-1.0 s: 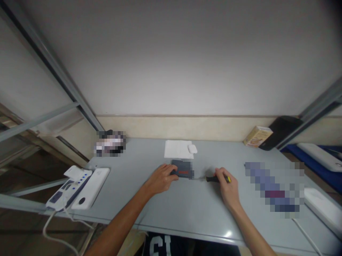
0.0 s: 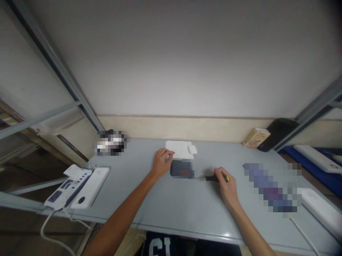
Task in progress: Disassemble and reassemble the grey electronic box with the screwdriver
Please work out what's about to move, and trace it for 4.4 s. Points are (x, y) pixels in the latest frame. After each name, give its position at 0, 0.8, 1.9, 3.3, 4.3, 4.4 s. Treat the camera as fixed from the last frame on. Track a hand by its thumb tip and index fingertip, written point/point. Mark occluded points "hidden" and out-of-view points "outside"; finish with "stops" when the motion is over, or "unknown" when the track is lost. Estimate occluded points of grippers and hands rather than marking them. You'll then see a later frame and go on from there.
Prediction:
black and yellow screwdriver: (212, 178) (211, 179) (204, 163) (201, 156) stops
left hand: (172, 155)/(174, 155) (186, 176)/(188, 168) (171, 147)/(172, 146) (168, 150)/(171, 150) (176, 163)/(180, 161) (177, 164)/(180, 161)
right hand: (215, 169)/(216, 178) (215, 169)/(216, 179) (209, 155)/(207, 161) (209, 150)/(205, 153) (212, 149)/(206, 153) (214, 150)/(207, 153)

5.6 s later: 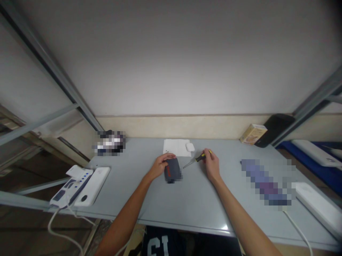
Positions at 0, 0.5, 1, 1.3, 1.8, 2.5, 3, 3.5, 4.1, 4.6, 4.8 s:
black and yellow screwdriver: (199, 158) (194, 157) (192, 154) (191, 154) (190, 154) (194, 155) (196, 163) (193, 164) (196, 162) (197, 157) (197, 158)
grey box cover with red lettering: (173, 169) (170, 170) (169, 170) (169, 170) (169, 170) (169, 170) (170, 170) (171, 170) (171, 170) (178, 176) (177, 175)
left hand: (166, 166)/(175, 157) (167, 161)/(174, 160) (162, 154)/(167, 154) (171, 155)/(172, 153) (174, 155)/(175, 156) (169, 149)/(169, 149) (168, 158)/(172, 157) (170, 164)/(175, 161) (171, 164)/(175, 161) (178, 166)/(180, 165) (178, 166)/(179, 165)
right hand: (205, 148)/(202, 155) (200, 150)/(197, 154) (198, 150)/(195, 152) (198, 151)/(195, 152) (197, 151)/(193, 152) (202, 150)/(198, 151) (199, 153)/(197, 159) (196, 155)/(195, 160) (200, 153)/(197, 158) (204, 151)/(200, 155) (204, 151)/(200, 155)

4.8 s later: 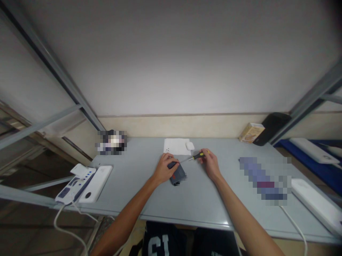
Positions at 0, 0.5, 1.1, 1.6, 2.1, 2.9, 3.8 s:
black and yellow screwdriver: (197, 156) (197, 157) (198, 156) (199, 156) (200, 160) (197, 178) (215, 176)
grey electronic box: (177, 174) (177, 174) (177, 174) (175, 173) (175, 173) (182, 168) (178, 168)
grey box cover with red lettering: (177, 174) (177, 174) (178, 174) (175, 171) (175, 171) (183, 167) (200, 167)
left hand: (178, 164)/(179, 164) (178, 165)/(179, 163) (179, 165)/(180, 165) (170, 149)/(171, 149) (171, 167)/(175, 160) (182, 179)/(181, 167) (181, 176)/(182, 163)
right hand: (203, 149)/(200, 153) (203, 150)/(200, 153) (203, 149)/(200, 153) (206, 149)/(203, 153) (206, 150)/(203, 155) (191, 160)/(190, 163) (203, 160)/(203, 161)

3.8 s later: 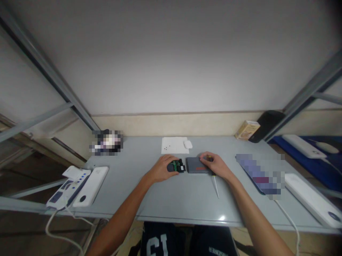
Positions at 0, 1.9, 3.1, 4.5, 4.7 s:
black and yellow screwdriver: (213, 173) (196, 147) (187, 150) stops
left hand: (179, 174)/(180, 161) (185, 173)/(187, 160) (180, 173)/(183, 161) (181, 172)/(180, 164) (181, 173)/(180, 165)
right hand: (201, 158)/(200, 159) (193, 141)/(192, 139) (190, 147)/(187, 144) (193, 147)/(187, 144) (189, 148)/(188, 145)

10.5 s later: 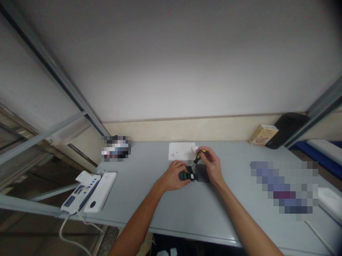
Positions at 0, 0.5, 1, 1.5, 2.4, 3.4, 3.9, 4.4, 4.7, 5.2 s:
left hand: (190, 182)/(188, 175) (190, 182)/(188, 176) (192, 182)/(189, 174) (191, 182)/(190, 169) (191, 183)/(190, 170) (190, 176)/(190, 170) (188, 176)/(190, 171) (188, 175)/(190, 171) stops
right hand: (201, 153)/(199, 150) (196, 156)/(197, 147) stops

